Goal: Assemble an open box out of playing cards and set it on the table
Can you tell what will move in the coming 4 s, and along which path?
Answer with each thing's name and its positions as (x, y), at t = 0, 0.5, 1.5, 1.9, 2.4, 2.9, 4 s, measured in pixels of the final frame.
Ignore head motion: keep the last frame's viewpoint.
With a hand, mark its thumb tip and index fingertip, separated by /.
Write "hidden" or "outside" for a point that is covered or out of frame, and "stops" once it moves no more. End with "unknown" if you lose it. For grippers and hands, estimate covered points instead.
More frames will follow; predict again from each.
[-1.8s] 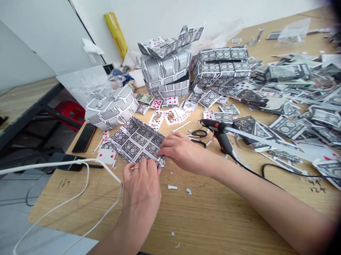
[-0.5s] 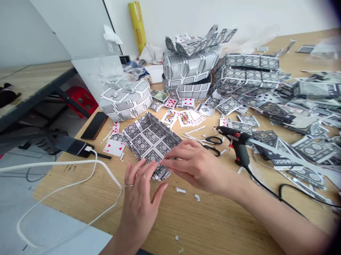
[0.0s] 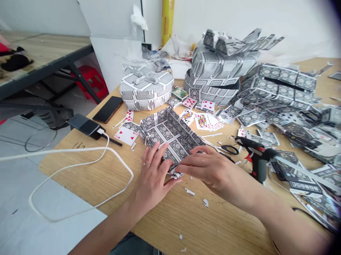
open box of playing cards: (170, 139) (167, 139) (166, 140) (166, 140) (167, 139) (167, 138) (171, 146)
single patterned playing card: (177, 174) (171, 171) (174, 171) (174, 173) (175, 171) (174, 171) (189, 183)
left hand: (180, 177)/(172, 165) (178, 177)/(173, 164) (177, 176)/(173, 164) (177, 175)/(173, 165) (179, 176)/(172, 162) (180, 177)/(172, 161) (181, 181)/(176, 173)
right hand: (189, 171)/(176, 175) (186, 173)/(173, 177) (180, 171)/(183, 179) (177, 171)/(184, 179) (176, 171)/(179, 178) (177, 171)/(176, 176) (193, 183)/(186, 183)

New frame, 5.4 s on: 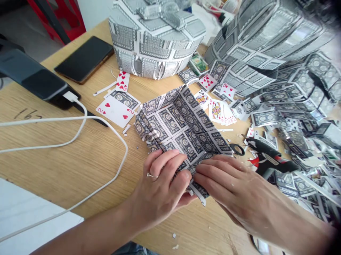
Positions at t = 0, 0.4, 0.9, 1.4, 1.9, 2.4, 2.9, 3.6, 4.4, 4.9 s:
open box of playing cards: (182, 138) (180, 137) (186, 141) (193, 140) (197, 140) (200, 144) (202, 145) (204, 153) (183, 151) (168, 183)
single patterned playing card: (199, 190) (196, 189) (213, 181) hidden hidden hidden hidden hidden (221, 183) (218, 149)
left hand: (197, 192)/(187, 176) (195, 192)/(186, 175) (196, 195)/(213, 190) (223, 187)/(216, 178) (215, 179)/(204, 180) (229, 190)/(227, 179) (230, 190)/(229, 176) (219, 201)/(232, 185) (176, 112)/(187, 89) (163, 139)/(145, 125)
right hand: (210, 186)/(192, 183) (202, 190)/(190, 186) (238, 196)/(216, 187) (226, 173)/(208, 168) (222, 171)/(210, 169) (220, 170)/(210, 170) (220, 171)/(210, 170) (228, 177)/(211, 168) (216, 183)/(213, 177) (215, 155)/(206, 146)

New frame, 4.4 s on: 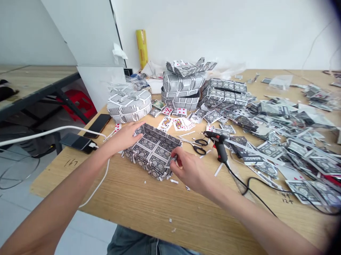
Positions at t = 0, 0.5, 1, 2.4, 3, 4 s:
open box of playing cards: (152, 151) (149, 172) (149, 173) (153, 174) stops
single patterned playing card: (177, 161) (169, 143) (177, 134) (175, 144) stops
left hand: (143, 133)/(147, 121) (139, 147)/(131, 144) (163, 144)/(171, 139) (164, 145)/(173, 146) stops
right hand: (174, 162)/(173, 160) (169, 146)/(164, 144) (176, 137)/(173, 126) (179, 149)/(171, 140) (175, 145)/(173, 141) (172, 144)/(172, 143)

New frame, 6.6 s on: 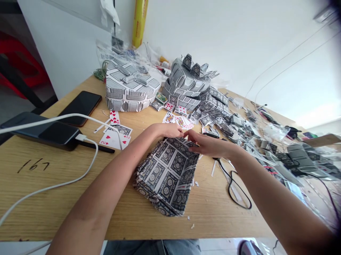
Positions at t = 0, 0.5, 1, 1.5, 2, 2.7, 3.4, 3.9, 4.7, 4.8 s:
open box of playing cards: (167, 176) (167, 177) (166, 177) (166, 177) (167, 177) (168, 177) (167, 178) (169, 181) stops
left hand: (181, 137)/(181, 141) (184, 138)/(179, 143) (183, 138)/(179, 143) (183, 138)/(180, 143) (183, 137)/(180, 143) (183, 139)/(180, 144) (196, 145)/(194, 145) (196, 141)/(193, 145) stops
right hand: (190, 149)/(185, 142) (192, 145)/(193, 151) (193, 146)/(194, 150) (192, 147)/(189, 147) (197, 150)/(194, 153) (197, 148)/(191, 143) (195, 149)/(196, 154) (200, 147)/(197, 153) (201, 147)/(195, 151) (201, 147)/(194, 149)

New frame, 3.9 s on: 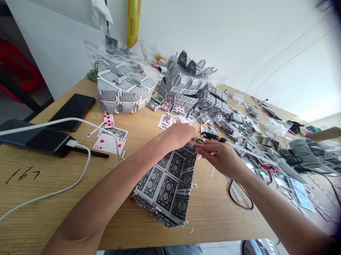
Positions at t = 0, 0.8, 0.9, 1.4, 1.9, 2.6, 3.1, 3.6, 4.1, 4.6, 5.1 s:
open box of playing cards: (166, 184) (167, 187) (167, 186) (165, 185) (165, 186) (166, 189) (166, 181) (214, 146) (213, 165) (205, 163) (206, 162)
single patterned playing card: hidden hidden hidden hidden hidden hidden hidden hidden (213, 166) (211, 181) (211, 193)
left hand: (193, 142)/(190, 146) (194, 143)/(191, 148) (193, 143)/(189, 147) (192, 147)/(191, 148) (189, 148)/(192, 147) (201, 149)/(196, 148) (187, 143)/(190, 142) (190, 128)/(191, 113) (207, 182)/(179, 140) (199, 170)/(172, 148) (200, 175)/(172, 152)
right hand: (197, 149)/(194, 154) (198, 148)/(192, 152) (198, 148)/(191, 150) (194, 153)/(197, 152) stops

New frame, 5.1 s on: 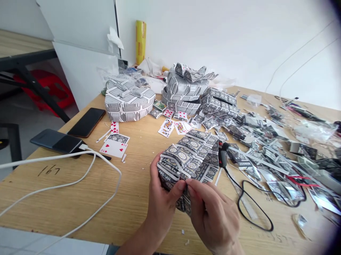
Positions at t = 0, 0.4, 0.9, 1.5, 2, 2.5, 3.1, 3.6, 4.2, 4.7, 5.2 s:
open box of playing cards: (189, 164) (189, 164) (191, 162) (189, 162) (188, 164) (186, 162) (188, 162) (188, 160) (187, 159) (190, 155) (189, 154)
single patterned playing card: (188, 194) (188, 199) (197, 196) (185, 195) (195, 196) (179, 187) (184, 193) (181, 189) (155, 183) (157, 182) (154, 186)
left hand: (182, 177)/(163, 155) (182, 178)/(163, 156) (180, 180)/(164, 158) (178, 178)/(161, 159) (181, 181)/(163, 162) (170, 173)/(156, 162) (177, 177)/(158, 162) (166, 168)/(156, 156) (156, 162)/(157, 152) (155, 162)/(156, 151) (158, 163)/(158, 151)
right hand: (191, 189)/(184, 181) (190, 189)/(188, 186) (191, 188)/(189, 189) (191, 195)/(183, 184) (191, 192)/(196, 182) (185, 190)/(181, 178) (186, 191)/(180, 187) (176, 185)/(176, 179) (154, 195)/(151, 186) (158, 192)/(155, 188) (156, 194)/(151, 187)

